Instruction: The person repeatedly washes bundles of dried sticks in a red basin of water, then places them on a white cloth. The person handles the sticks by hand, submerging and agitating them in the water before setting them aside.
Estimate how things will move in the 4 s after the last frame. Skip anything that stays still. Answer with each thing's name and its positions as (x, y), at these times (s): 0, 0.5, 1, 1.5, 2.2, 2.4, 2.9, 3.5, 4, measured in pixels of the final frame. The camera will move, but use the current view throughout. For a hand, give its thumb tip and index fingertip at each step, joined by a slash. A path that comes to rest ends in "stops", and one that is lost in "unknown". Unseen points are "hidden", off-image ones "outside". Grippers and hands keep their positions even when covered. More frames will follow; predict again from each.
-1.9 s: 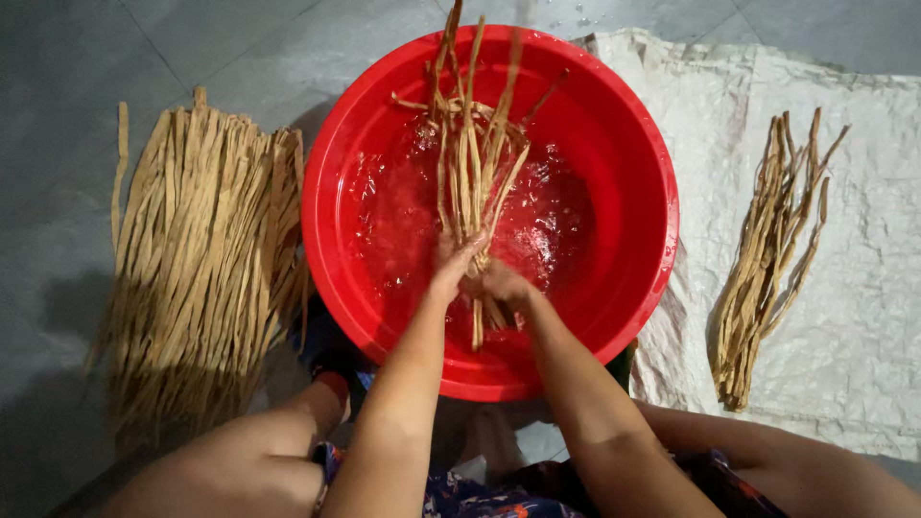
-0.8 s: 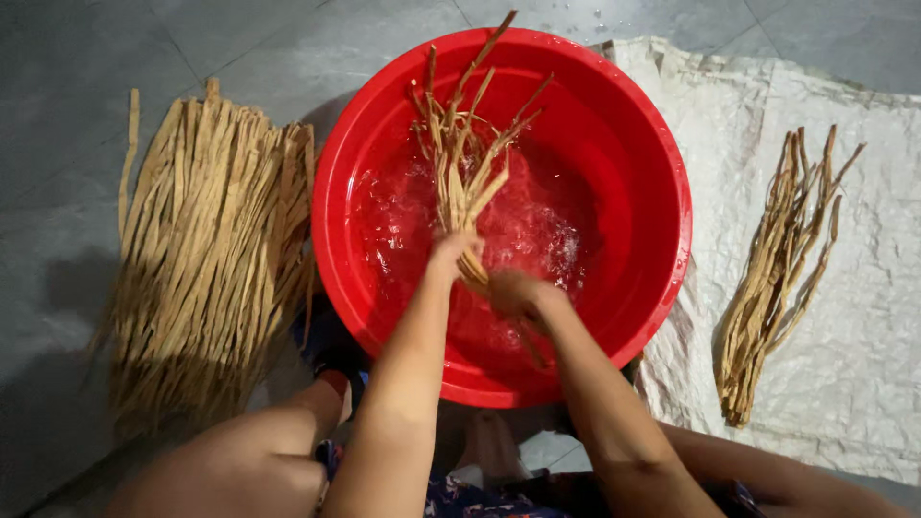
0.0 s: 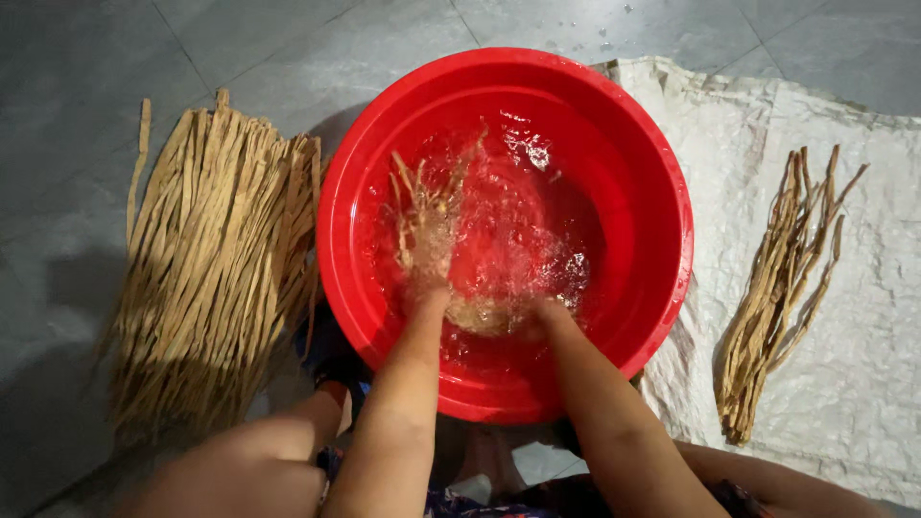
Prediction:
bundle of dried sticks: (443, 281) (530, 228) (663, 202) (879, 177) (757, 292) (750, 291) (752, 282) (778, 304) (778, 304)
left hand: (446, 272)/(413, 263) (464, 186)/(473, 197) (483, 111)/(490, 113) (468, 154)/(474, 159) (455, 187)/(440, 185) (468, 193)/(460, 191) (477, 203)/(470, 198) (474, 205)/(469, 195) (495, 219)/(491, 193)
right hand: (511, 327)/(515, 325) (618, 232)/(622, 231) (850, 260)/(875, 253) outside (712, 373)/(743, 375) (703, 366)/(760, 374) (700, 390)/(748, 372) (743, 310)/(792, 288) (683, 260)/(673, 200)

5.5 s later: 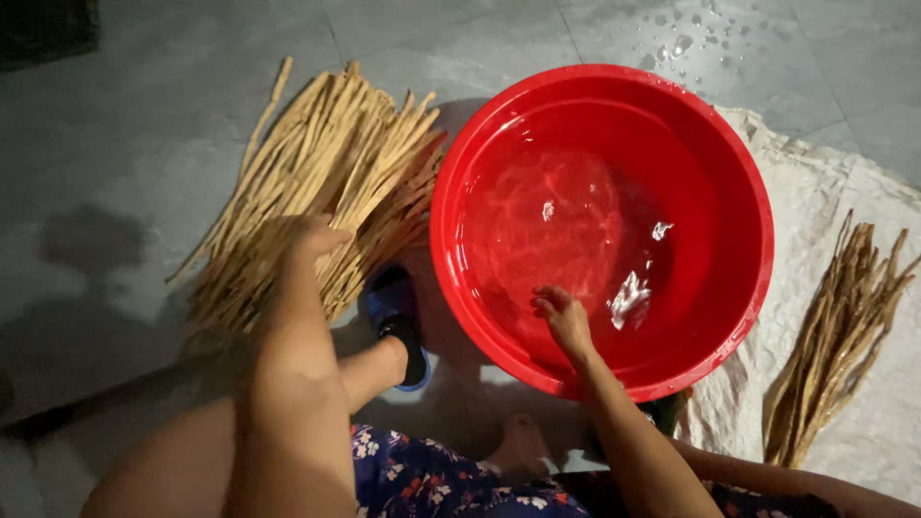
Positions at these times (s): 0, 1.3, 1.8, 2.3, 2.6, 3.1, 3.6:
bundle of dried sticks: (353, 201) (556, 176) (513, 237) (521, 240) (567, 235) (547, 235) (548, 223)
left hand: (346, 237)/(326, 219) (567, 266)/(551, 246) (524, 256)/(508, 243) (530, 236)/(511, 215) (556, 256)/(547, 235) (547, 188)/(554, 204) (545, 192)/(554, 198)
right hand: (539, 301)/(534, 292) (563, 262)/(576, 257) (511, 316)/(512, 306) (604, 226)/(593, 231) (567, 220)/(565, 224) (550, 216)/(550, 200) (554, 193)/(552, 190)

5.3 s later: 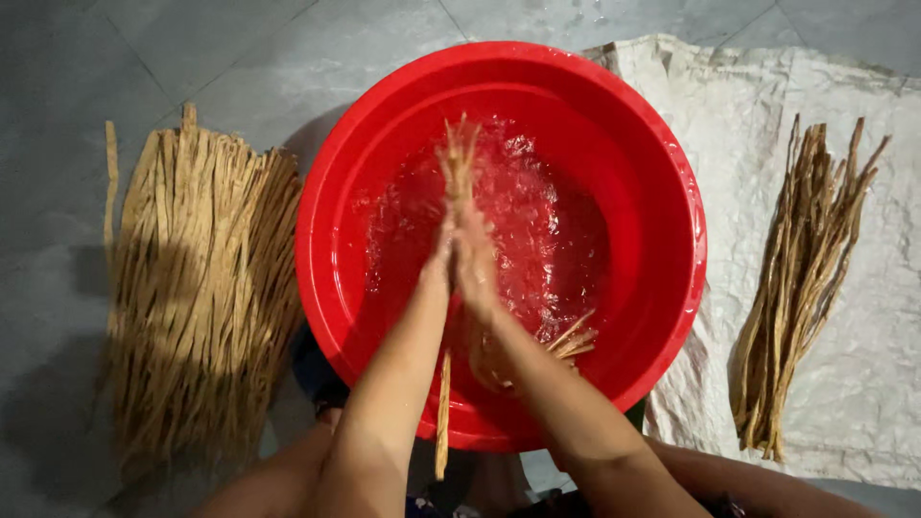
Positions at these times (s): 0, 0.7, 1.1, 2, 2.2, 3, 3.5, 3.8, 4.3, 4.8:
bundle of dried sticks: (463, 259) (475, 226) (479, 230) (484, 205) (446, 217) (448, 219) (440, 237) (438, 230) (429, 201) (483, 198)
left hand: (496, 233)/(468, 201) (486, 156)/(480, 151) (444, 227)/(460, 223) (458, 218)/(495, 210) (429, 225)/(466, 209) (444, 252)/(481, 229) (472, 258)/(501, 258) (484, 266)/(476, 246) (512, 302)/(513, 290) (477, 287)/(471, 294)
right hand: (463, 225)/(461, 205) (463, 256)/(474, 249) (454, 240)/(462, 227) (493, 211)/(508, 189) (446, 246)/(467, 206) (451, 269)/(473, 243) (454, 322)/(456, 277) (540, 316)/(529, 281) (522, 285)/(501, 276) (508, 288)/(504, 292)

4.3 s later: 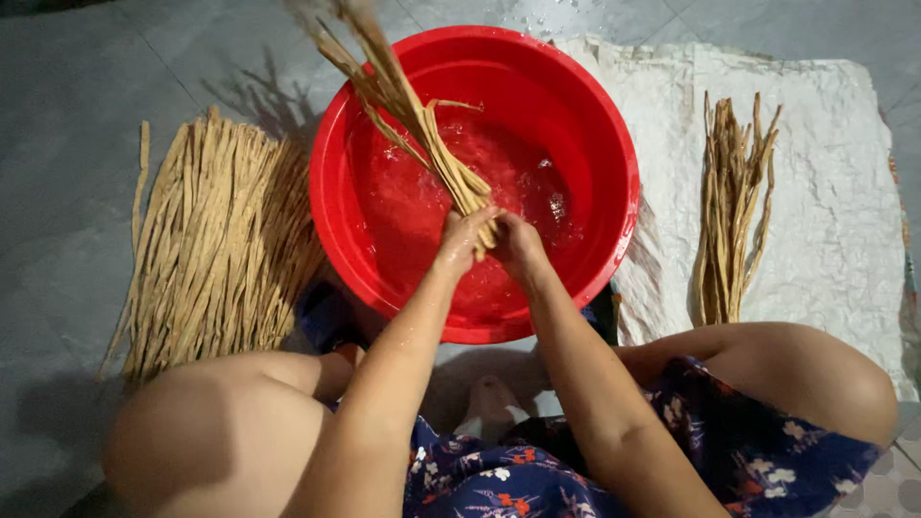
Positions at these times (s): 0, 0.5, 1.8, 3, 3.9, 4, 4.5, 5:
bundle of dried sticks: (424, 137) (468, 162) (460, 135) (519, 135) (508, 162) (509, 167) (485, 210) (443, 222)
left hand: (496, 212)/(496, 207) (469, 240)/(464, 250) (475, 170)/(492, 179) (528, 227)/(527, 236) (497, 252)/(478, 229) (490, 250)/(475, 231) (482, 242)/(474, 255) (447, 193)/(438, 205)
right hand: (504, 206)/(487, 206) (495, 233)/(493, 239) (484, 192)/(483, 178) (506, 160)/(495, 164) (494, 210)/(501, 209) (496, 218)/(502, 225) (489, 265)/(489, 261) (475, 255)/(468, 235)

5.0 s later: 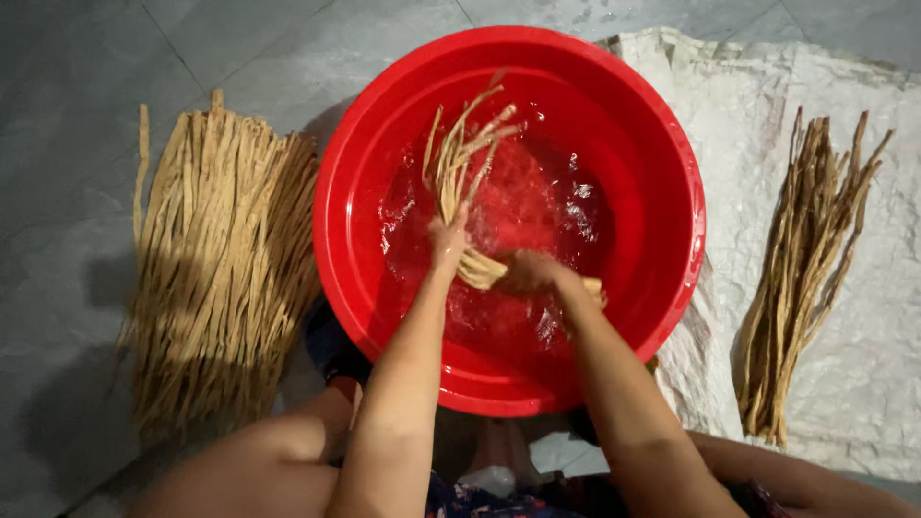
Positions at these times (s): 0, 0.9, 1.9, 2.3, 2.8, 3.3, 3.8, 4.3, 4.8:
bundle of dried sticks: (460, 245) (462, 291) (449, 269) (439, 279) (448, 255) (449, 240) (447, 222) (475, 215) (466, 221)
left hand: (467, 211)/(456, 220) (469, 226)/(476, 235) (453, 199)/(431, 197) (437, 220)/(399, 212) (414, 185)/(392, 183) (423, 212)/(448, 203) (437, 218)/(460, 209) (434, 212)/(445, 212) (427, 195)/(428, 197)
right hand: (493, 292)/(487, 263) (516, 243)/(515, 223) (475, 283)/(469, 267) (514, 255)/(514, 251) (534, 243)/(531, 236) (437, 241)/(456, 215) (448, 232)/(461, 209) (485, 231)/(492, 239) (539, 219)/(528, 225)

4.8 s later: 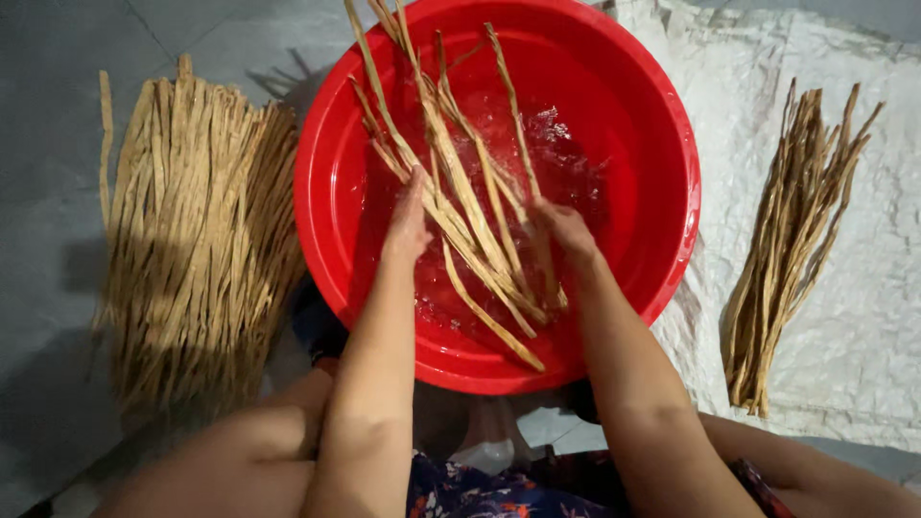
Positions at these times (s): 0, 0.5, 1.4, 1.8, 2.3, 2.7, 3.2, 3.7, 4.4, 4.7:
bundle of dried sticks: (460, 194) (472, 167) (482, 171) (488, 171) (489, 153) (468, 177) (473, 170) (489, 174) (495, 172) (480, 209)
left hand: (420, 164)/(421, 170) (480, 178)/(488, 184) (470, 191)/(463, 163) (440, 175)/(439, 153) (437, 180)/(408, 161) (488, 229)/(496, 215) (473, 188)/(469, 172) (485, 231)/(486, 208) (475, 207)/(476, 203) (498, 237)/(486, 248)
right hand: (534, 192)/(523, 199) (488, 232)/(487, 229) (495, 251)/(497, 253) (502, 250)/(513, 258) (502, 242)/(507, 245) (507, 258)/(506, 261) (517, 232)/(521, 227) (519, 248)/(524, 252) (517, 248)/(512, 252) (510, 258)/(505, 259)

